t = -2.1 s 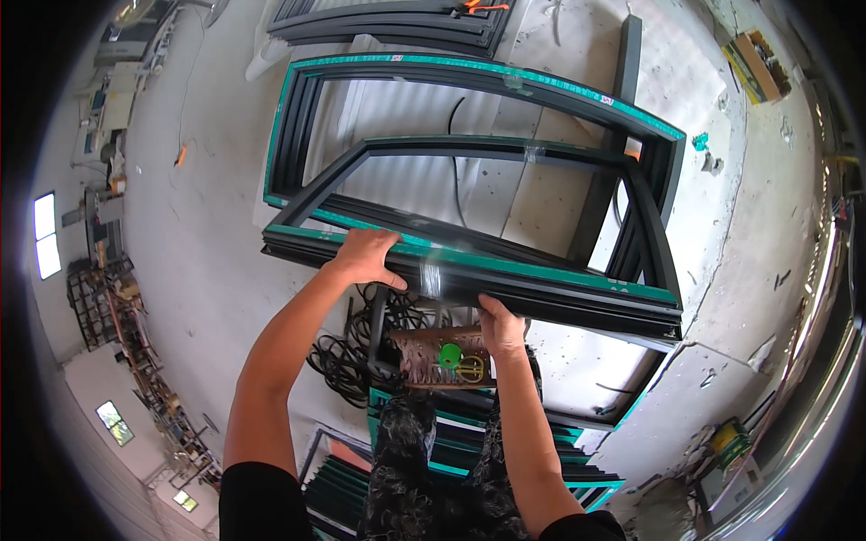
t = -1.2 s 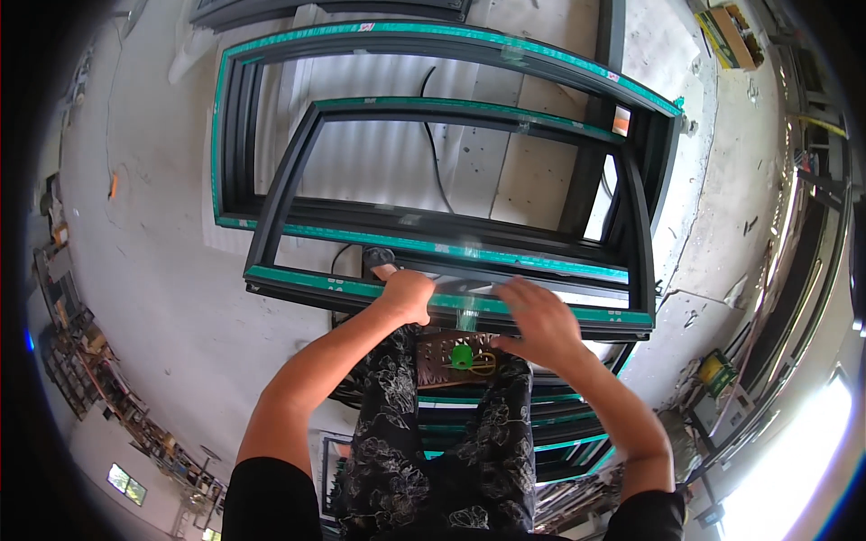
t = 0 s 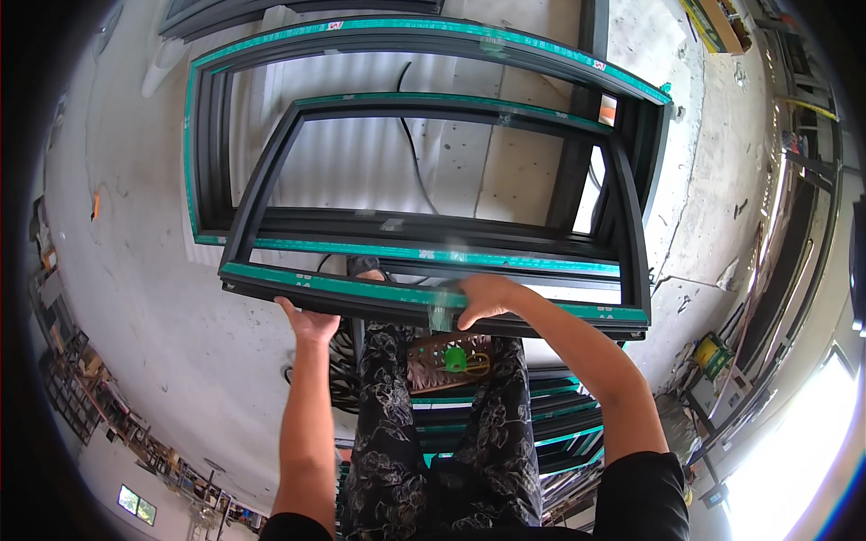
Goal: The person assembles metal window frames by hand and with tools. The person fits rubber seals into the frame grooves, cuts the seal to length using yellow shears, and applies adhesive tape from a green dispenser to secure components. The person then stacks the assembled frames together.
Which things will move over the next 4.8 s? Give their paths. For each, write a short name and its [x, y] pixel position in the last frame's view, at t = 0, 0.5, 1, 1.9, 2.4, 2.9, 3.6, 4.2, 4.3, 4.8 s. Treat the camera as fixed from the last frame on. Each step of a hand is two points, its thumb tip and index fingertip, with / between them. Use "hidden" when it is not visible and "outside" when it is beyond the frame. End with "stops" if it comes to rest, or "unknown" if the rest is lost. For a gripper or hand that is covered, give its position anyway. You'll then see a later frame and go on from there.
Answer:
taped bundle of black window frames with green film: [444, 206] [450, 208] [460, 249] [398, 179] [393, 159] [408, 146] [409, 145] [394, 146] stops
left hand: [273, 296]/[309, 280] [280, 290]/[316, 271] [258, 346]/[286, 326] [240, 304]/[271, 284] [236, 277]/[267, 251] [297, 280]/[331, 280] [319, 255]/[340, 264] [321, 371]/[333, 368] [345, 448]/[353, 446] [532, 454]/[538, 452]
right hand: [468, 328]/[460, 298] [618, 235]/[637, 229] [638, 275]/[640, 267] [630, 206]/[637, 195] [621, 203]/[633, 193] [591, 220]/[614, 197] [479, 279]/[475, 258] [479, 322]/[484, 309] [483, 348]/[486, 336] [645, 299]/[647, 297]

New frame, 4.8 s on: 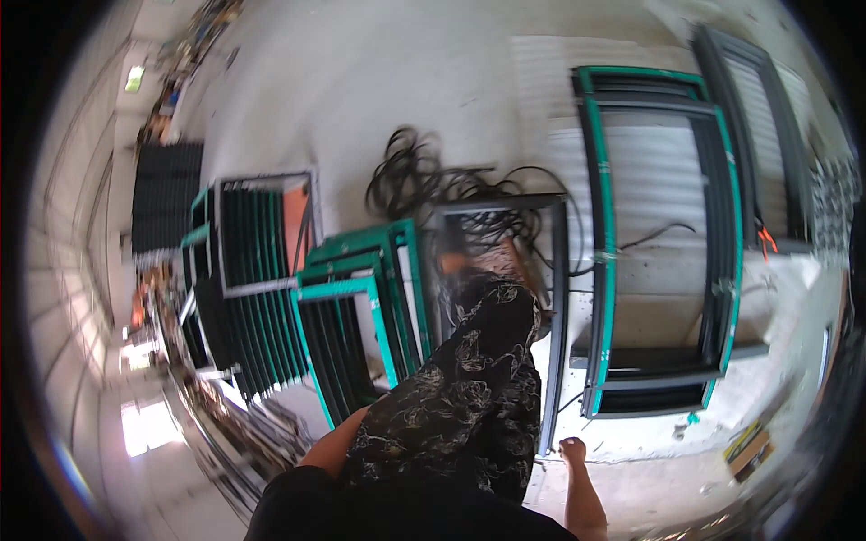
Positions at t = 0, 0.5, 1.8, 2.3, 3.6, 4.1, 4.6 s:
left hand: [391, 394]/[390, 400] [447, 468]/[448, 469] [526, 508]/[536, 504] outside outside outside outside
right hand: [560, 442]/[561, 443] [558, 376]/[558, 375] [426, 397]/[428, 396] [398, 501]/[401, 497] [379, 540]/[381, 538] outside outside

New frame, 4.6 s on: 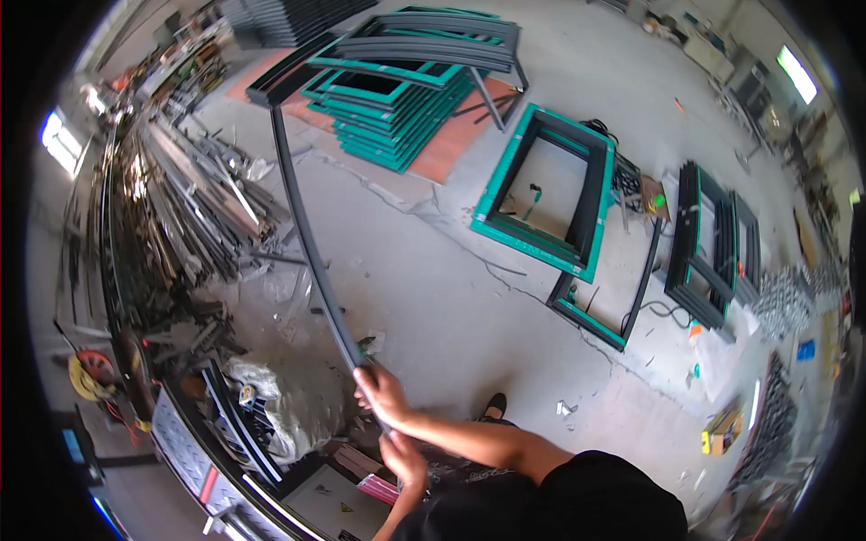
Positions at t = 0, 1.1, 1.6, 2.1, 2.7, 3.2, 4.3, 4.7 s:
long dark gray strip: [319, 270] [454, 157] [568, 241] [513, 177] [501, 175] [492, 176] [488, 183] [489, 183]
long dark gray strip: [314, 262] [421, 51] [512, 22] [539, 164] [525, 167] [530, 175] [532, 163] [518, 149]
left hand: [390, 433]/[392, 431] [411, 1]/[423, 15] [535, 15]/[523, 17] [533, 163]/[542, 162] [517, 161]/[521, 160] [515, 161]/[520, 159] [519, 156]/[519, 151] [519, 159]/[509, 155]
right hand: [353, 372]/[351, 378] [557, 304]/[564, 302] [584, 303]/[581, 319] [516, 193]/[510, 207] [500, 193]/[494, 205] [503, 188]/[498, 202] [494, 224]/[491, 227] [495, 223]/[493, 227]

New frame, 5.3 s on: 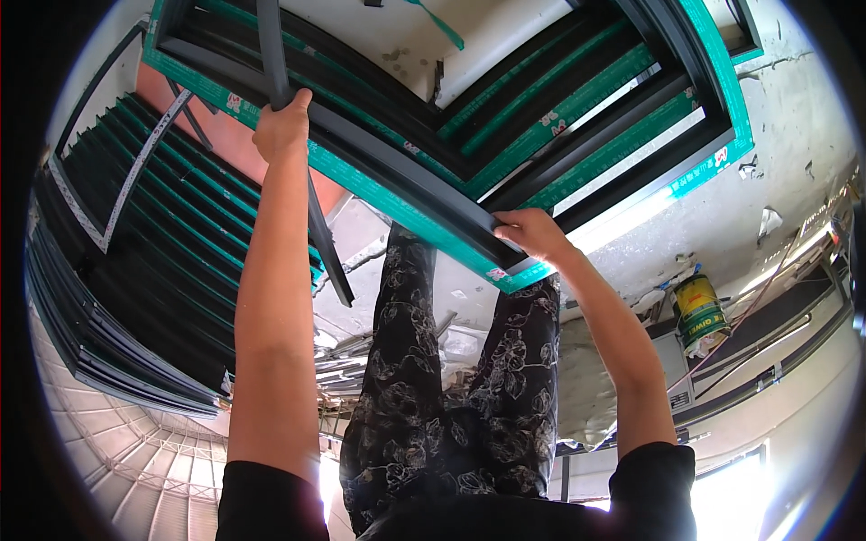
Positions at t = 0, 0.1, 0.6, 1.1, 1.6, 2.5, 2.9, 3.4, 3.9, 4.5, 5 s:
long dark gray strip: [345, 135] [343, 133] [342, 137] [327, 127] [294, 79] stops
long dark gray strip: [279, 88] [276, 88] [267, 88] [238, 103] outside outside outside outside outside outside outside
left hand: [307, 90]/[289, 110] [305, 90]/[280, 109] [303, 90]/[257, 123] [259, 118]/[246, 131] outside outside outside outside outside outside outside
right hand: [496, 232]/[492, 221] [495, 232]/[491, 221] [490, 234]/[487, 225] [490, 241]/[489, 221] [494, 205]/[497, 122] [677, 84]/[682, 87] [646, 73]/[657, 72] [652, 77]/[661, 40] [672, 117]/[722, 73] [674, 123]/[719, 77] [684, 120]/[718, 73]

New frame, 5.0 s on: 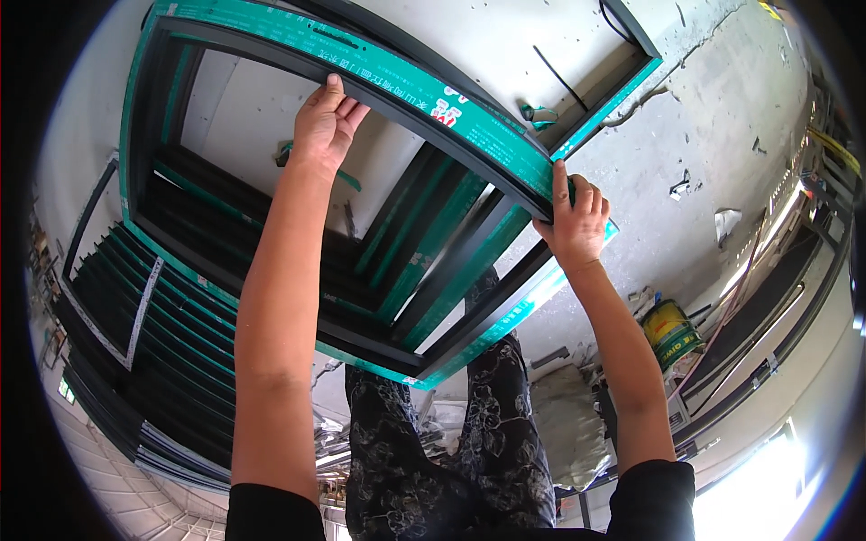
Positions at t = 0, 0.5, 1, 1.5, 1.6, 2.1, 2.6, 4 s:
long dark gray strip: [365, 95] [377, 93] [388, 96] [342, 64] [355, 62] [353, 53] [380, 63] [374, 76]
left hand: [335, 71]/[345, 78] [340, 67]/[344, 79] [346, 65]/[340, 86] [356, 66]/[359, 79] [357, 67]/[361, 80] [233, 24]/[238, 27] [240, 22]/[243, 28] [239, 16]/[243, 31]
right hand: [540, 217]/[556, 163] [547, 217]/[561, 160] [543, 211]/[566, 155] [444, 139]/[465, 84] [446, 139]/[468, 86] [344, 81]/[365, 25] stops

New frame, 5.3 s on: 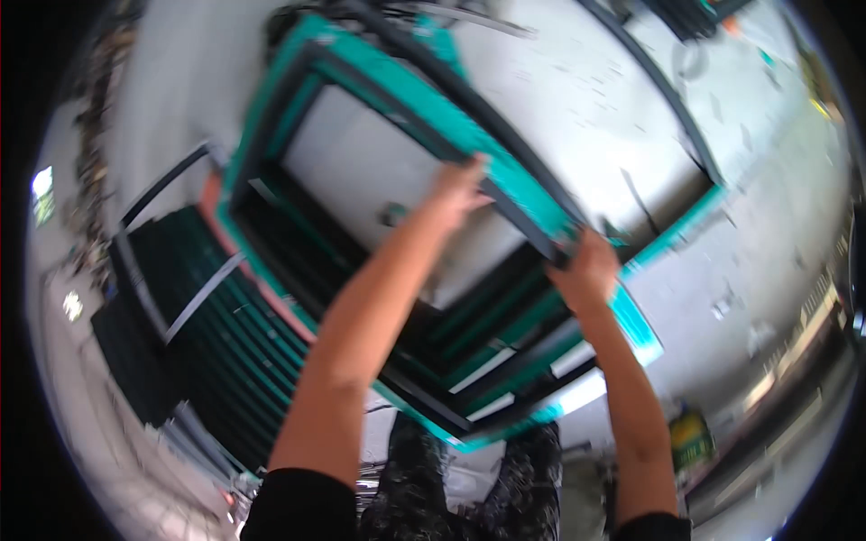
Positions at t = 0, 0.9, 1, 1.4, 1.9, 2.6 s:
long dark gray strip: [304, 322] [304, 322] [304, 322] [304, 322] [304, 322] [325, 332]
long dark gray strip: [480, 183] [499, 163] [525, 155] [519, 149] [519, 155] [511, 184]
left hand: [473, 154]/[469, 161] [419, 89]/[397, 102] [431, 84]/[409, 99] [422, 82]/[392, 98] [416, 85]/[388, 97] [398, 390]/[382, 388]
right hand: [550, 264]/[577, 227] [331, 89]/[366, 61] [348, 82]/[378, 53] [344, 77]/[377, 51] [500, 232]/[503, 210] [451, 419]/[454, 408]

